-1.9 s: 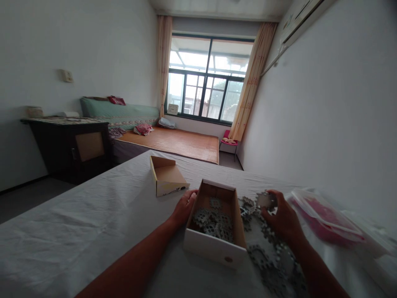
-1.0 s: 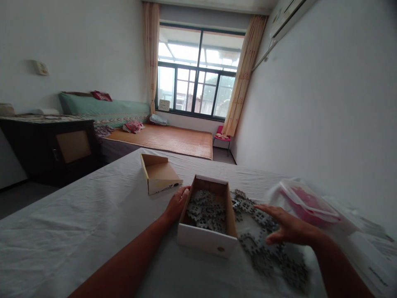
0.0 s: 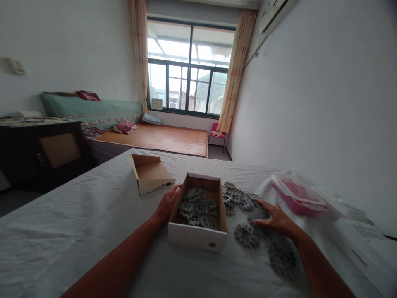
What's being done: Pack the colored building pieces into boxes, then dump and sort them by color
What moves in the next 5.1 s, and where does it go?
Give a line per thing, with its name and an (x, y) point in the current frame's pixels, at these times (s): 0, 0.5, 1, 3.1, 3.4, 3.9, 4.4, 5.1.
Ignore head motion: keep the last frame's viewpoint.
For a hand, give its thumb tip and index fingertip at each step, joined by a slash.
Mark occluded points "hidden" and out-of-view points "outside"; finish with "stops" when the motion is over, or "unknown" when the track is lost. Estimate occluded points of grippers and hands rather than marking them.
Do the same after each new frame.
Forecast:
large gray toothed building piece: (259, 215) (253, 212) (246, 209) hidden hidden hidden hidden hidden
gray toothed building piece: hidden hidden hidden hidden (239, 200) (218, 185) hidden hidden
right hand: (257, 221)/(255, 201) (250, 219)/(254, 200) (244, 217)/(246, 193) unknown

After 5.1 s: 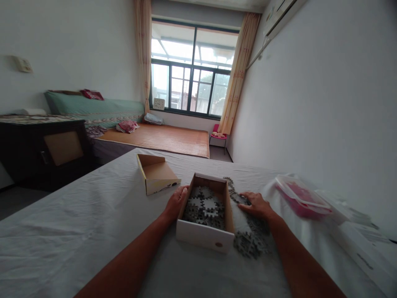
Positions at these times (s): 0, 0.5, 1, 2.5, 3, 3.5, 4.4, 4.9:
gray toothed building piece: hidden hidden hidden (254, 220) (259, 213) (210, 208) hidden hidden
right hand: (242, 207)/(241, 196) (242, 203)/(241, 194) (244, 201)/(242, 196) (247, 229)/(245, 213) (257, 218)/(251, 207) (207, 213)/(202, 184) (287, 251)/(278, 218) (290, 233)/(284, 215)

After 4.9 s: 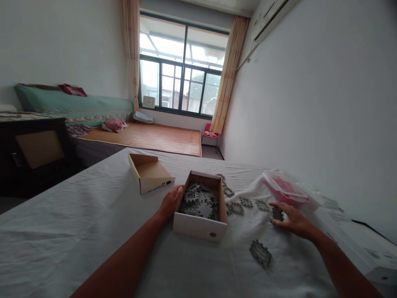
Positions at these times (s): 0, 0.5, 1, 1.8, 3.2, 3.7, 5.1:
gray toothed building piece: (277, 214) (273, 218) (247, 190) hidden hidden hidden hidden
gray toothed building piece: (246, 203) (246, 203) (246, 203) (246, 203) (246, 203) (238, 204) hidden
right hand: (275, 221)/(270, 206) (267, 219)/(270, 218) (243, 190)/(249, 187) (236, 216)/(233, 207) (221, 189)/(218, 184) (238, 219)/(229, 201) (256, 207)/(254, 202)

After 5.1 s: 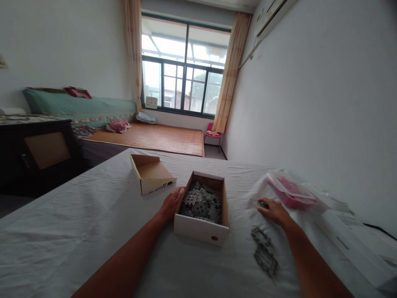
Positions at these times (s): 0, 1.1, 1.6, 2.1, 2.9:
yellow cartoon box lid: (152, 174) (152, 174) (152, 173) (171, 154) (223, 195)
gray toothed building piece: (266, 262) (218, 192) hidden hidden hidden
left hand: (185, 189)/(190, 189) (183, 191)/(189, 191) (165, 186)/(171, 180) (166, 160)/(168, 161) (164, 194)/(165, 188)
right hand: (259, 209)/(258, 203) (226, 196)/(225, 178) (235, 198)/(233, 192) (240, 195)/(237, 188) (245, 194)/(230, 196)

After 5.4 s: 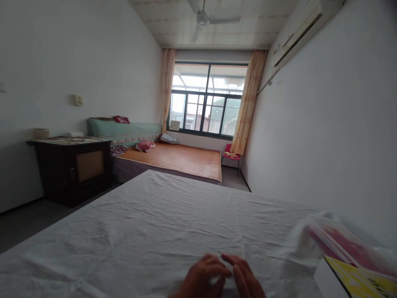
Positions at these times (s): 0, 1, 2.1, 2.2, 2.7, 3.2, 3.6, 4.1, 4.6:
left hand: (224, 279)/(230, 275) (213, 260)/(222, 254) (213, 261)/(220, 256) (213, 261)/(221, 256) (213, 262)/(221, 257) (213, 261)/(219, 258) (212, 261)/(221, 257) (211, 258)/(221, 255) (212, 253)/(222, 251)

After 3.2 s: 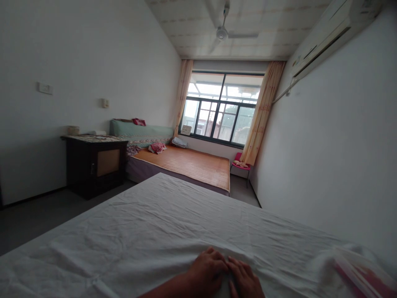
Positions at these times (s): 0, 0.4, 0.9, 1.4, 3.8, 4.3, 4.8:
yellow cartoon box lid: outside outside outside outside (60, 262) (69, 258) (69, 258)
small white product box: hidden hidden hidden hidden (129, 264) (137, 251) (137, 251)
left hand: (222, 280)/(230, 279) (221, 281)/(231, 278) (220, 278)/(232, 276) (222, 271)/(233, 272) (43, 252)/(74, 235) (119, 226)/(128, 209) outside/(273, 284)
right hand: (236, 281)/(225, 264) (235, 282)/(225, 263) (234, 282)/(225, 262) outside/(235, 280) unknown

